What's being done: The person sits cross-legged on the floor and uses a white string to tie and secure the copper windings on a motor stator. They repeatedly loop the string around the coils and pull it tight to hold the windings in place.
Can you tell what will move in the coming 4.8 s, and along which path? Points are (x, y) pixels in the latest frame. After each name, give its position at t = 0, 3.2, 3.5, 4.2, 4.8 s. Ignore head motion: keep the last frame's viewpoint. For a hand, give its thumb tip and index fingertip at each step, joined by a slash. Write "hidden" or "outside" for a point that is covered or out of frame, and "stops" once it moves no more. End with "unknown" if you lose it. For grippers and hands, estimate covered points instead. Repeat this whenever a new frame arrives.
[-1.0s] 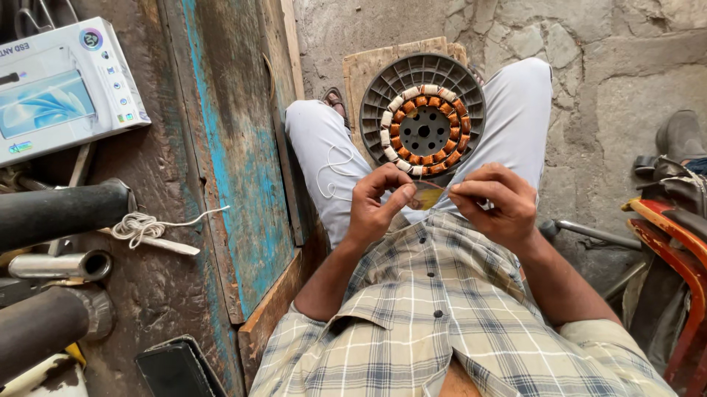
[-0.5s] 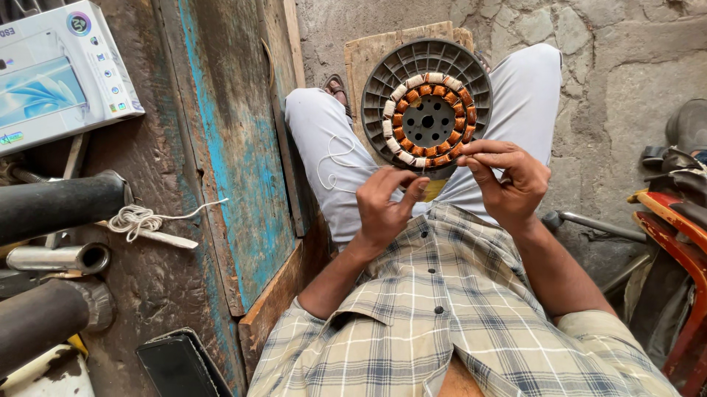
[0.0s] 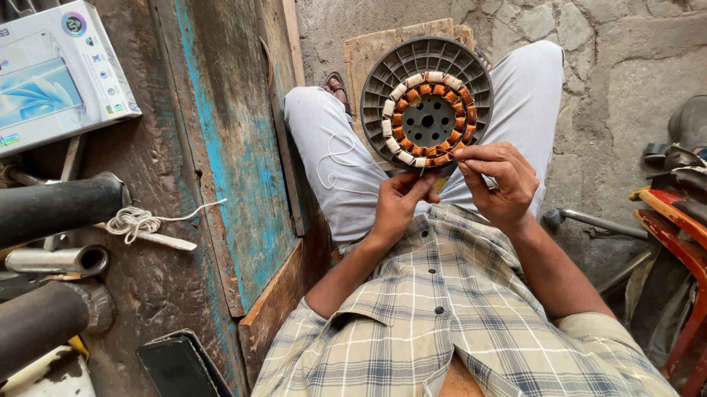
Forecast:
length of white string: (335, 168) (452, 162) (511, 142) (444, 160) (443, 163)
left hand: (430, 177)/(439, 179) (420, 203)/(430, 192) (414, 199)/(428, 191) (406, 128)/(405, 112) (420, 176)/(419, 165)
right hand: (458, 163)/(471, 166) (537, 159)/(528, 155) (598, 113)/(613, 106) (428, 181)/(432, 174) (434, 171)/(441, 169)

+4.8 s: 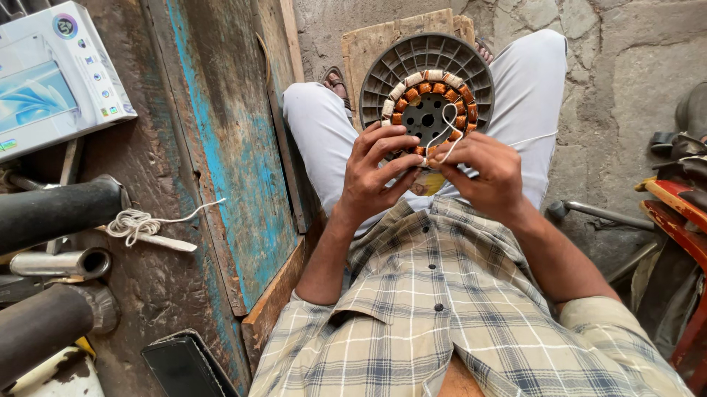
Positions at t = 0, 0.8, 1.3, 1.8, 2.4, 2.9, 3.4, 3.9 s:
length of white string: (444, 157) (440, 129) (433, 121) (521, 135) (457, 191) (445, 188) (422, 192) (434, 210)
left hand: (421, 171)/(420, 159) (429, 167)/(429, 158) (431, 169)/(432, 154) (432, 168)/(433, 156) (423, 162)/(420, 151) (414, 163)/(410, 154) (412, 165)/(412, 148) (434, 208)/(436, 193)
right hand: (435, 166)/(442, 163) (431, 142)/(441, 137) (478, 141)/(486, 114) (620, 106)/(658, 71) (466, 200)/(451, 208) (466, 182)/(451, 209) (404, 234)/(416, 219) (436, 239)/(447, 229)

